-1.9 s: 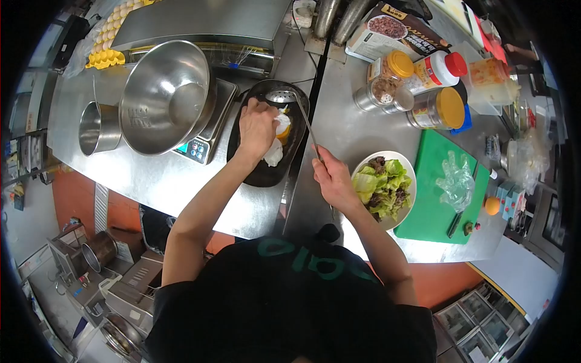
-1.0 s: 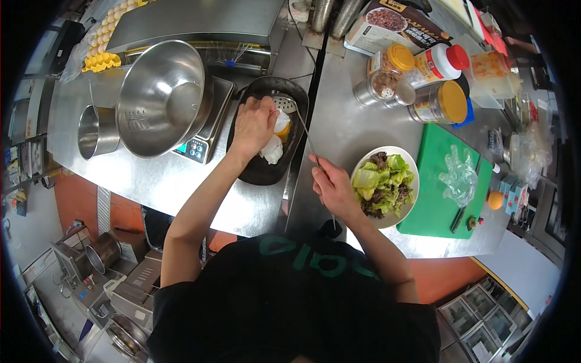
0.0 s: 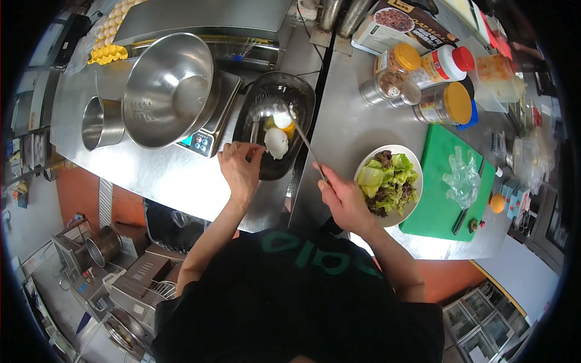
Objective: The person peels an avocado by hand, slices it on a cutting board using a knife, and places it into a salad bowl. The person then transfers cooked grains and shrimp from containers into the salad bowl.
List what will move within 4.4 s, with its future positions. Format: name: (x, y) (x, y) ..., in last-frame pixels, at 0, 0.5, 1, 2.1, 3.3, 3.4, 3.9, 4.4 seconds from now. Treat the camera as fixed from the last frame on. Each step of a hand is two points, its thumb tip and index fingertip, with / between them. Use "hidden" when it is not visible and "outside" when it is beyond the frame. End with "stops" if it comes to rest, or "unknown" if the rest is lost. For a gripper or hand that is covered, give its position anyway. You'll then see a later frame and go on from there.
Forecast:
metal slotted spoon: (303, 138) (291, 149) (299, 151) (312, 116) (302, 120) stops
avocado piece: (473, 225) (473, 225) (473, 225) (473, 225) (473, 225) (473, 225) (477, 232) (466, 244)
left hand: (261, 149)/(258, 148) (275, 160)/(266, 158) (277, 161)/(266, 165) (224, 162)/(218, 161) (297, 251)/(297, 246) (305, 254)/(303, 250) (433, 240)/(429, 238) (472, 242)/(470, 237)
right hand: (323, 183)/(317, 163) (311, 186)/(310, 169) (322, 187)/(320, 167) (316, 154)/(311, 148) (444, 259)/(446, 256) (464, 252)/(467, 253) (471, 236)/(484, 226) (470, 257)/(484, 244)

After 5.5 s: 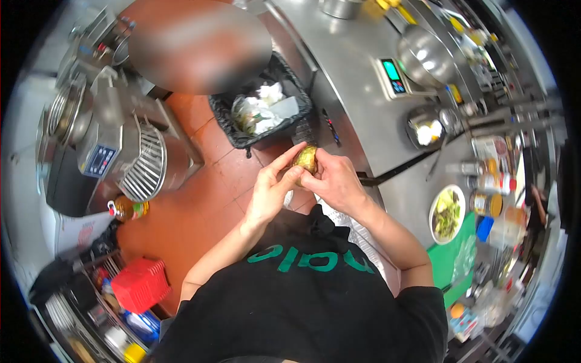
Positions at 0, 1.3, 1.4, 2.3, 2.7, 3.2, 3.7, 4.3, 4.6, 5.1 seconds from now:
avocado piece: (306, 162) (233, 63) (230, 59) (227, 52) (223, 59) (208, 61) (211, 58) (214, 59) (210, 53) (206, 58)
left hand: (301, 168)/(305, 145) (230, 69)/(237, 68) (229, 66)/(234, 65) (223, 54)/(231, 54) (220, 61)/(228, 59) (200, 58)/(216, 59) (206, 53)/(222, 60) (202, 50)/(223, 61) (191, 46)/(211, 53) (208, 52)/(217, 60)
right hand: (300, 173)/(315, 170) (227, 70)/(238, 70) (223, 65)/(235, 65) (223, 58)/(233, 64) (233, 64)/(233, 70) (226, 46)/(225, 39) (224, 56)/(223, 55) (231, 54)/(230, 57) (227, 49)/(226, 54) (216, 47)/(217, 47)

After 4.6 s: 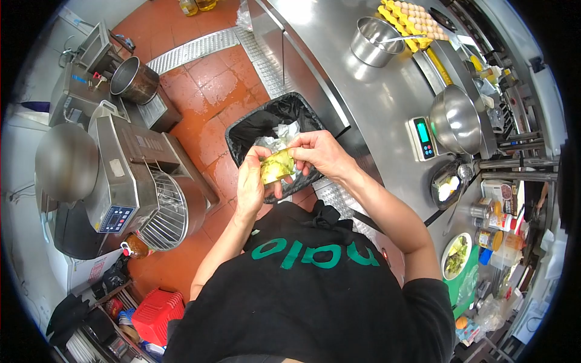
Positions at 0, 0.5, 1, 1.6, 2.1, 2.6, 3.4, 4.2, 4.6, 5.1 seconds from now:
avocado piece: (277, 167) (273, 173) (276, 184) (248, 186) (267, 190) (415, 280) (448, 293) stops
avocado peel: hidden hidden (286, 158) (289, 129) hidden hidden hidden hidden hidden hidden
white paper towel: hidden hidden hidden hidden hidden hidden (547, 236) (544, 249) (539, 237) (482, 306)
left hand: (248, 152)/(272, 158) (265, 151)/(272, 156) (280, 178)/(291, 156) (237, 177)/(267, 159) (269, 167)/(288, 173) (425, 282)/(420, 279) (531, 248)/(532, 234) (543, 254)/(541, 246) (545, 240)/(544, 236) (476, 314)/(485, 309)
right hand: (291, 151)/(287, 154) (281, 155)/(281, 151) (292, 145)/(289, 148) (305, 112)/(301, 113) (317, 161)/(326, 148) (455, 315)/(452, 307) (462, 335)/(460, 329) (483, 326)/(483, 317) (449, 352)/(449, 343) (488, 319)/(491, 304)

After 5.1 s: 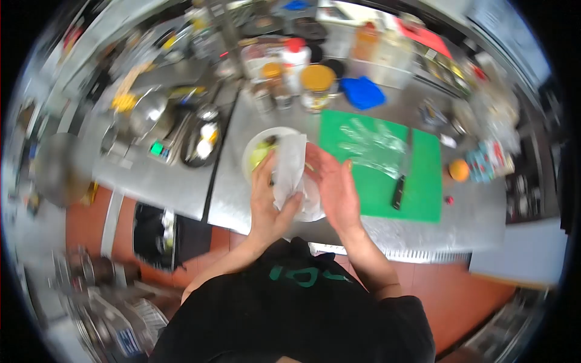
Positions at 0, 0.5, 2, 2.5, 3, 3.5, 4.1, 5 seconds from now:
black-handled chef's knife: (404, 168) (404, 168) (404, 168) (404, 168) (406, 167) (415, 204) (371, 216) (368, 217)
white paper towel: (290, 172) (148, 221) (97, 236) (135, 249) hidden hidden hidden hidden
left hand: (298, 191)/(292, 169) (161, 224)/(161, 219) (94, 239)/(101, 233) (120, 238)/(126, 242) (289, 205)/(289, 195) (354, 180)/(348, 173) (356, 190)/(357, 179) (356, 189)/(358, 178)
right hand: (352, 159)/(308, 144) (138, 236)/(144, 215) (95, 240)/(88, 228) (143, 213)/(146, 199) (400, 187)/(415, 179) (411, 222)/(414, 215) (378, 242)/(383, 226) (377, 247)/(382, 229)

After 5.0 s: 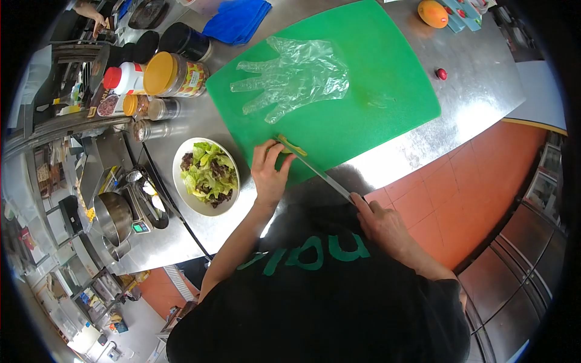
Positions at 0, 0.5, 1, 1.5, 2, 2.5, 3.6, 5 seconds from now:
avocado piece: (289, 147) (287, 147) (288, 148) (279, 162) (280, 161) (279, 160) (276, 159) (272, 166)
black-handled chef's knife: (330, 181) (328, 179) (338, 180) (346, 183) (330, 193) (328, 189) (325, 180) (326, 211)
avocado trimmings: hidden hidden hidden (304, 143) (287, 158) (284, 156) (279, 152) (242, 175)
left hand: (293, 156)/(283, 145) (293, 155)/(284, 146) (293, 155)/(282, 146) (271, 161)/(265, 154) (275, 158)/(271, 155) (274, 156)/(272, 153) (274, 158)/(272, 154) (250, 247)/(240, 238)
right hand: (360, 216)/(355, 193) (353, 208)/(348, 187) (364, 208)/(363, 192) (367, 211)/(366, 195) (360, 220)/(353, 200) (362, 215)/(353, 193) (359, 203)/(347, 179) (359, 231)/(346, 225)

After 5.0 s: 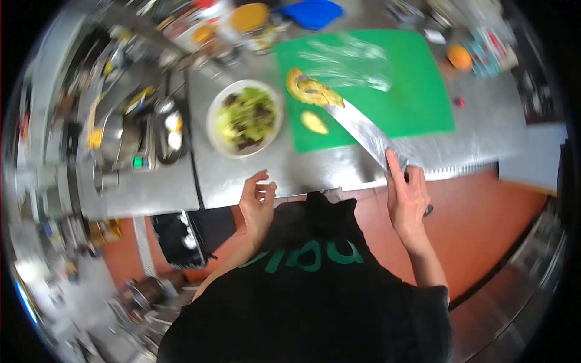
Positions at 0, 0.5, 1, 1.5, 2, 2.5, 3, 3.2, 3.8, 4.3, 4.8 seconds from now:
avocado piece: (314, 123) (314, 123) (314, 123) (314, 123) (315, 122) (320, 114) (340, 105) (341, 104) (341, 103) (338, 109) (340, 102)
black-handled chef's knife: (372, 141) (167, 261) (254, 243) (308, 221) (397, 164) (395, 146) (402, 108) (407, 107) (404, 127) (392, 133) (386, 145)
avocado trimmings: (311, 90) (142, 256) hidden hidden hidden hidden hidden hidden hidden hidden hidden
clear plastic glove: (350, 64) (350, 64) (350, 64) (350, 64) (350, 64) (350, 64) (358, 57) stops
left hand: (272, 184)/(264, 173) (216, 312)/(218, 311) (231, 311)/(233, 311) (242, 242)/(244, 238) (312, 125)/(297, 121) (319, 113)/(312, 108) (339, 117)/(342, 102) (336, 110)/(340, 93) (318, 96)/(331, 79) (337, 110)/(345, 102) (342, 105)/(344, 86)
right hand: (391, 175)/(390, 151) (172, 261)/(176, 263) (260, 244)/(261, 247) (314, 259)/(313, 253) (399, 203)/(396, 198) (400, 179)/(396, 172) (412, 123)/(410, 114) (420, 121)/(416, 114) (420, 149)/(414, 139) (414, 160)/(410, 154) (409, 173)/(404, 166)

